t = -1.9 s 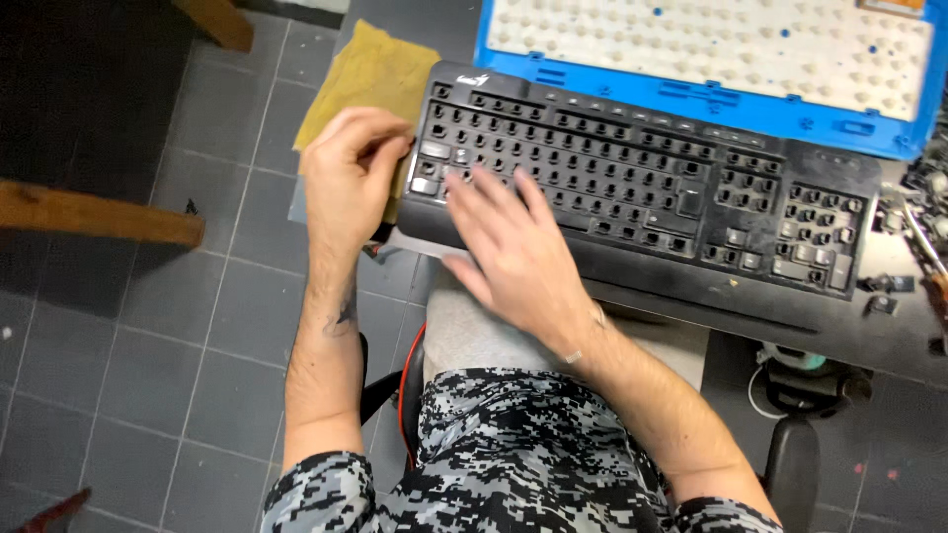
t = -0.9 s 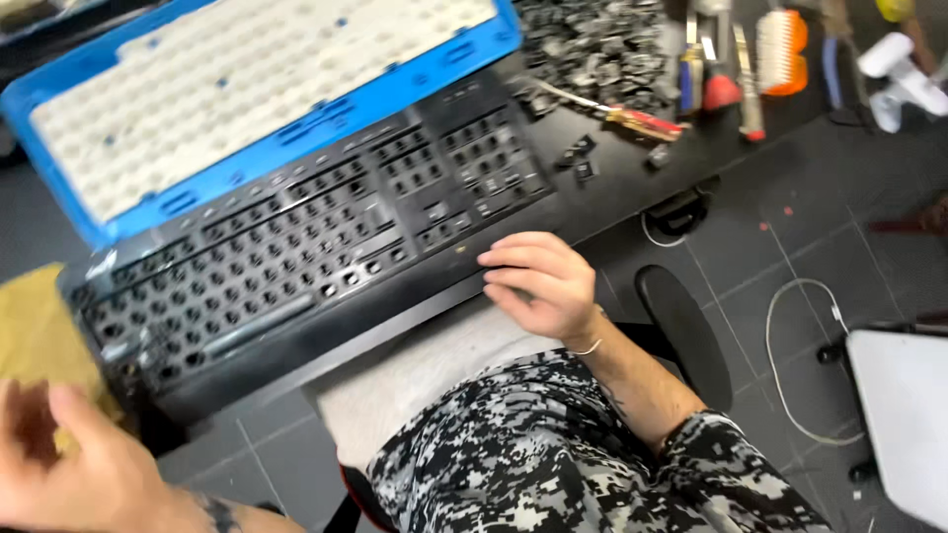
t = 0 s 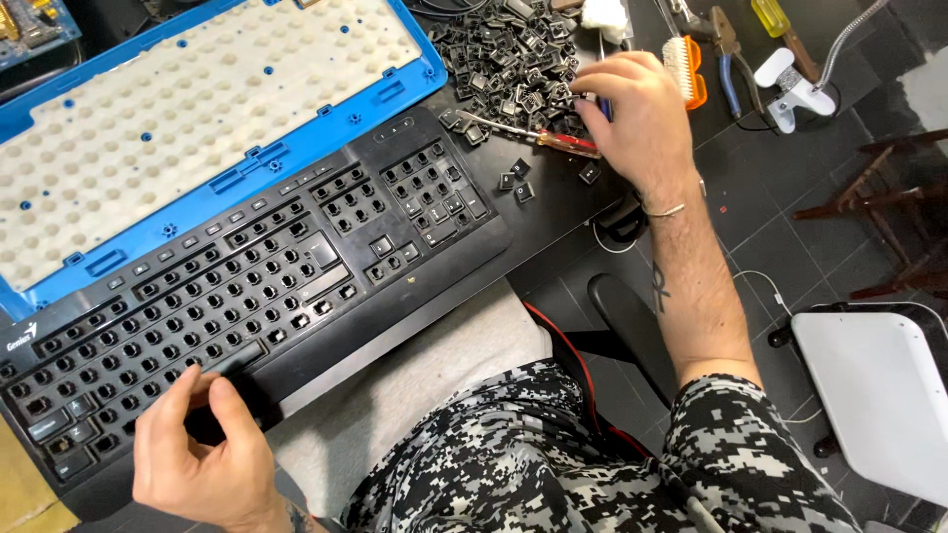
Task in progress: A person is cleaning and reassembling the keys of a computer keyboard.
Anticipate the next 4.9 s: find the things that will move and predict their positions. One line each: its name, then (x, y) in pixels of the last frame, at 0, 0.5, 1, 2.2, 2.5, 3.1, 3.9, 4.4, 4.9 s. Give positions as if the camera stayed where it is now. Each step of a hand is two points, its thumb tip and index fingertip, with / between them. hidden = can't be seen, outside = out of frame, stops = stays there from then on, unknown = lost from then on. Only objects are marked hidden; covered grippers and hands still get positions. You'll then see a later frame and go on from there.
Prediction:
small square black keycap: hidden hidden hidden (562, 55) (560, 52) (560, 82) (521, 80) (380, 171) (380, 173)
right hand: (580, 101)/(574, 90) (562, 93)/(525, 83) (549, 81)/(542, 72) (567, 49)/(557, 49) (556, 60)/(559, 51) (556, 92)/(556, 80) (537, 79)/(512, 75) (387, 168)/(381, 165) (388, 172)/(382, 169)

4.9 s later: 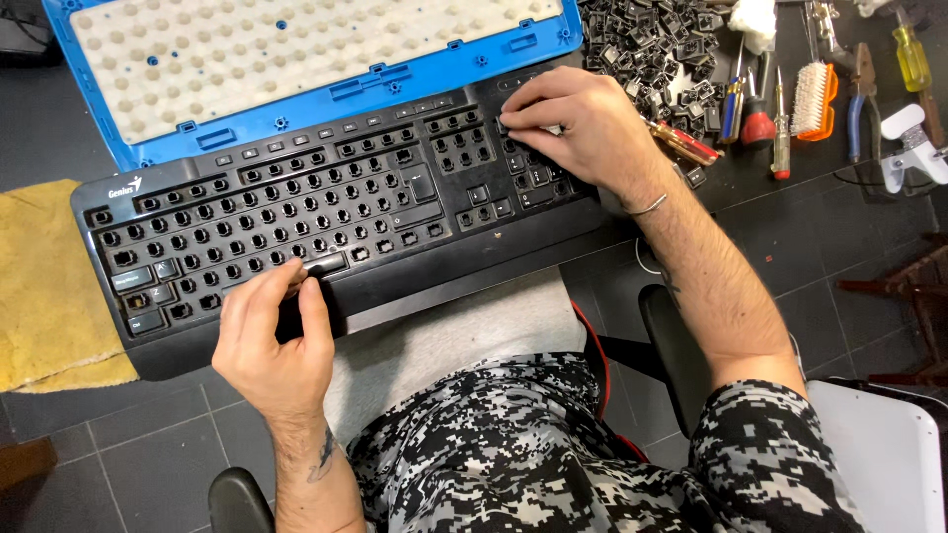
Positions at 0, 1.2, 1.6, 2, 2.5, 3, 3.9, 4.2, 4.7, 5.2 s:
right hand: (509, 127)/(504, 122) (508, 127)/(504, 122) (509, 128)/(503, 124) (516, 136)/(498, 131) (507, 126)/(502, 126) (512, 128)/(502, 125) (562, 106)/(537, 109) (745, 95)/(729, 90) (778, 74)/(770, 61) (687, 65)/(677, 43)

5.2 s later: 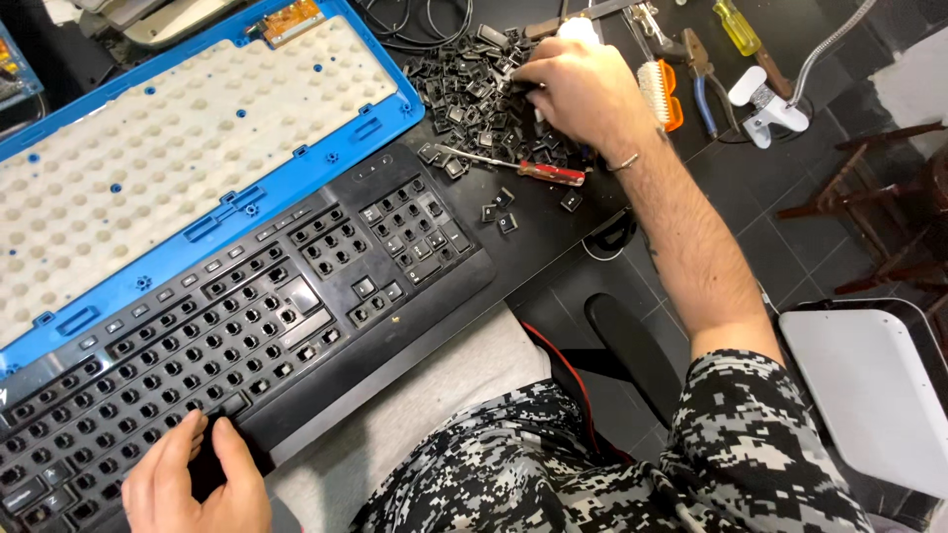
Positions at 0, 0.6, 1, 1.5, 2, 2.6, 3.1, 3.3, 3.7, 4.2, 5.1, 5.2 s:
wide black keycap: hidden (534, 63) (534, 73) (501, 141) (307, 289) outside (3, 485) (6, 478) outside (5, 483) outside outside
left hand: (209, 415)/(192, 413) (210, 414)/(195, 411) (211, 413)/(197, 412) (219, 413)/(203, 411) (294, 442)/(281, 432) (3, 501)/outside (30, 452)/outside (32, 453)/outside (30, 457)/outside (30, 453)/outside (83, 473)/outside (81, 475)/outside
right hand: (535, 94)/(520, 77) (544, 65)/(531, 46) (540, 75)/(526, 60) (496, 145)/(490, 131) (308, 405)/(288, 405) (233, 467)/(217, 481) (223, 464)/(214, 464) (228, 458)/(218, 456) (231, 454)/(223, 453) (233, 458)/(224, 457) (239, 466)/(229, 462) (238, 466)/(229, 463)

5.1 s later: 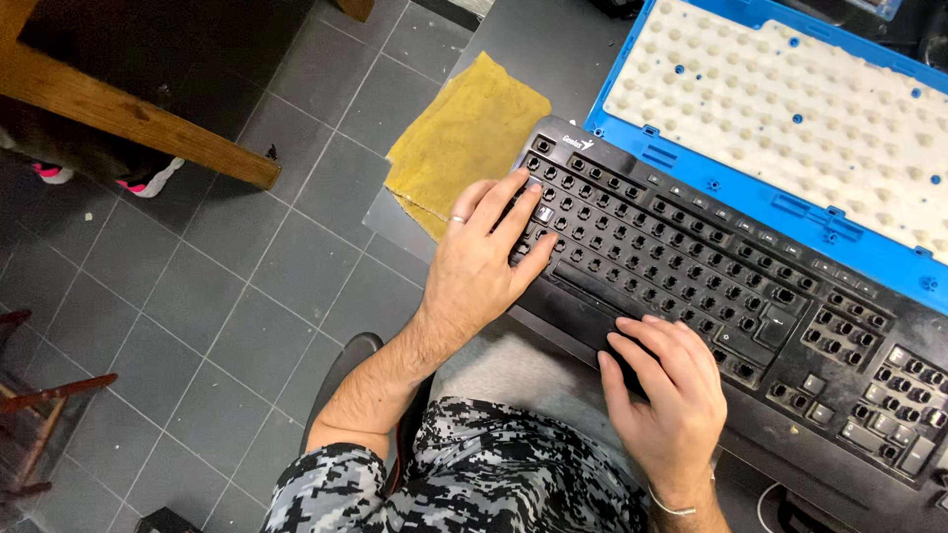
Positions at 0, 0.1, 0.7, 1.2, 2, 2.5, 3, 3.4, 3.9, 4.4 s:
orange nail brush with white bristles: outside outside outside outside outside outside outside (811, 384) (762, 394) (769, 402)
wide black keycap: (529, 182) (529, 182) (533, 184) hidden hidden hidden (779, 380) (769, 383) (733, 357) (728, 404)
left hand: (555, 233)/(537, 190) (555, 233)/(537, 189) (550, 230)/(539, 193) (557, 205)/(576, 188) (450, 145)/(468, 133) (640, 311)/(652, 273) (765, 389)/(786, 361) (769, 388)/(799, 382) (728, 360)/(744, 347) (724, 413)/(734, 393)
right hand: (608, 348)/(610, 339) (609, 348)/(610, 340) (606, 346)/(611, 341) (657, 387)/(667, 385) outside outside outside (806, 395)/(837, 396) (722, 429)/(764, 415) (717, 423)/(754, 445)

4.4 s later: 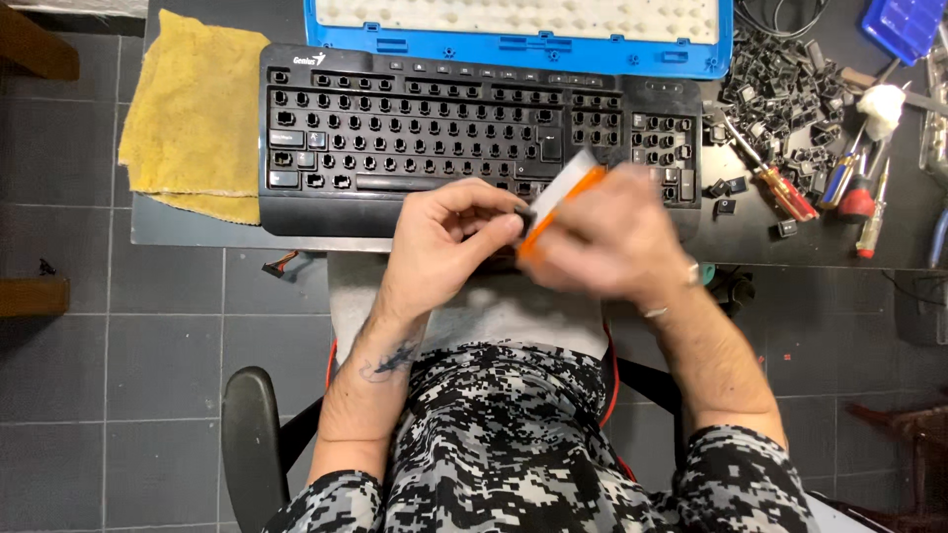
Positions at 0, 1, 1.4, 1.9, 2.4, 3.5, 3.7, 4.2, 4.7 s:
orange nail brush with white bristles: (560, 203) (535, 231) (569, 187) (585, 193) (549, 205) (558, 218) (518, 234) (604, 170) (585, 171)
wide black keycap: (524, 216) (516, 198) (524, 202) (522, 195) (520, 190) (529, 212) (493, 199) (393, 166) (279, 119)
left hand: (525, 225)/(524, 205) (518, 204)/(512, 187) (526, 212)/(519, 196) (525, 199)/(516, 188) (521, 198)/(514, 185) (531, 214)/(523, 201) (484, 198)/(472, 188) (390, 166)/(384, 153) (277, 117)/(280, 102)
right hand: (528, 238)/(562, 239) (517, 282)/(539, 270) (547, 243)/(574, 226) (591, 208)/(581, 210) (549, 196)/(558, 218) (561, 239)/(568, 237) (513, 246)/(533, 244) (567, 199)/(594, 206) (569, 193)/(588, 198)

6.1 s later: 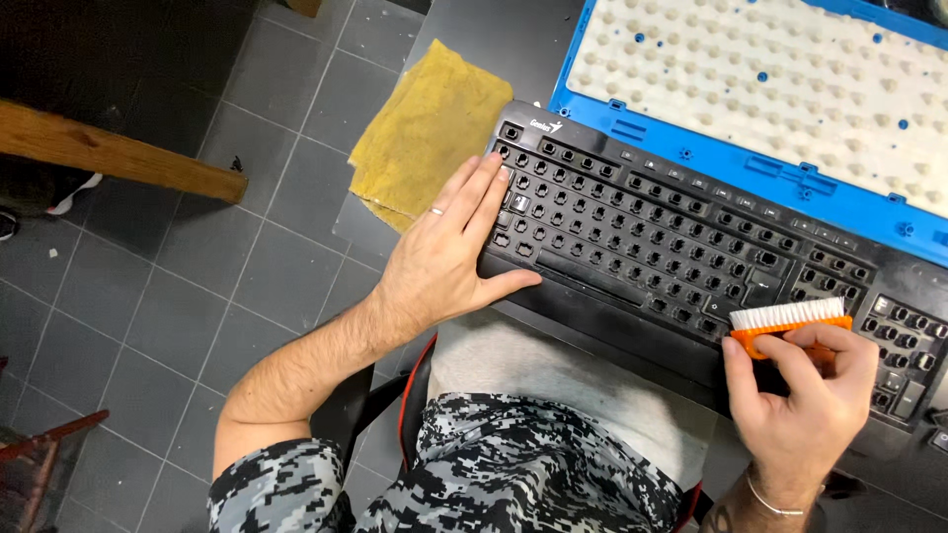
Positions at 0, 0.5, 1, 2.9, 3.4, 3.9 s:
orange nail brush with white bristles: (789, 324) (791, 322) (784, 325) outside outside outside
left hand: (540, 278)/(504, 172) (539, 262)/(504, 172) (511, 243)/(460, 200) unknown
right hand: (736, 330)/(757, 345) (737, 329)/(758, 342) (732, 332)/(751, 343) outside outside outside

